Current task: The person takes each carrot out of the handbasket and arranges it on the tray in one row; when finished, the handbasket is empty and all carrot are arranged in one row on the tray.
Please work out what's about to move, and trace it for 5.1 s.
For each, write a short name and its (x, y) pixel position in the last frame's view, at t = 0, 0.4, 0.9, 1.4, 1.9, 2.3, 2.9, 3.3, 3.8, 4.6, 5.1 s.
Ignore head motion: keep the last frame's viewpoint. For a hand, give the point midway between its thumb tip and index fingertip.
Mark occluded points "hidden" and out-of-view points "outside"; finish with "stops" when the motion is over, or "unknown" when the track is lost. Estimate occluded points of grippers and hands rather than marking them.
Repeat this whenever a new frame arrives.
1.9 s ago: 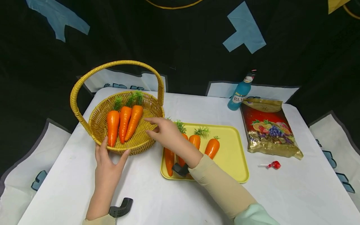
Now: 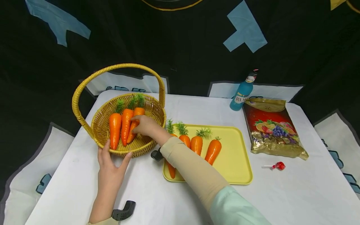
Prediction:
orange toy carrot: (136, 123) (134, 123) (134, 123) (135, 121) (137, 117) (143, 118) (162, 136) (201, 152) (229, 159) (221, 157) (220, 152)
right hand: (127, 125) (125, 125) (126, 124) (127, 122) (129, 118) (136, 119) (158, 138) (196, 153) (223, 158) (215, 155) (213, 151)

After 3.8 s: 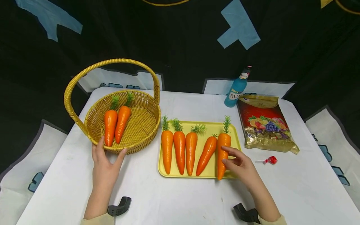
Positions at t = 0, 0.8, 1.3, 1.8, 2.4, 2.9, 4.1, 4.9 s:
orange toy carrot: (223, 154) (215, 151) (213, 146) (214, 152) stops
orange toy carrot with short leaves: (206, 154) (200, 151) (200, 149) (197, 148) stops
right hand: (217, 153) (209, 150) (207, 147) (208, 153) (207, 153) (209, 150) (174, 122) (128, 123)

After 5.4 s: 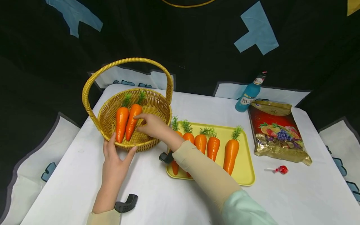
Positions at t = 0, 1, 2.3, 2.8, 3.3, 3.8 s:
orange toy carrot: (133, 121) (133, 120) (133, 117) (141, 113) (156, 119) (179, 128)
right hand: (131, 123) (126, 119) (124, 117) (133, 113) (148, 120) (172, 129)

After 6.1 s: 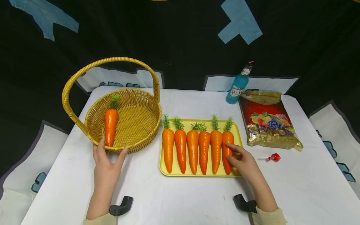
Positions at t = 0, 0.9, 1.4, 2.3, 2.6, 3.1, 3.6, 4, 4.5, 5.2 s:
right hand: (221, 149) (219, 151) (221, 150) (184, 129) (158, 128) (130, 123) (113, 127) (108, 127) (103, 127) (104, 126)

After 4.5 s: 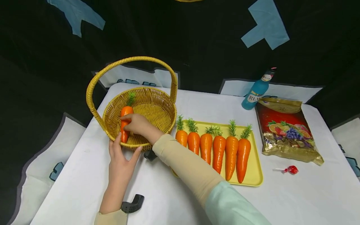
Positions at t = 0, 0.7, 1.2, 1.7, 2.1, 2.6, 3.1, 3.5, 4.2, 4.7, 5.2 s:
orange toy carrot: (126, 122) (126, 122) (126, 122) (127, 122) (129, 120) (148, 108) (178, 121) (222, 136) (258, 154) stops
right hand: (119, 123) (120, 122) (117, 125) (118, 123) (120, 121) (139, 111) (170, 126) (212, 139) (248, 153) (246, 155) (244, 157)

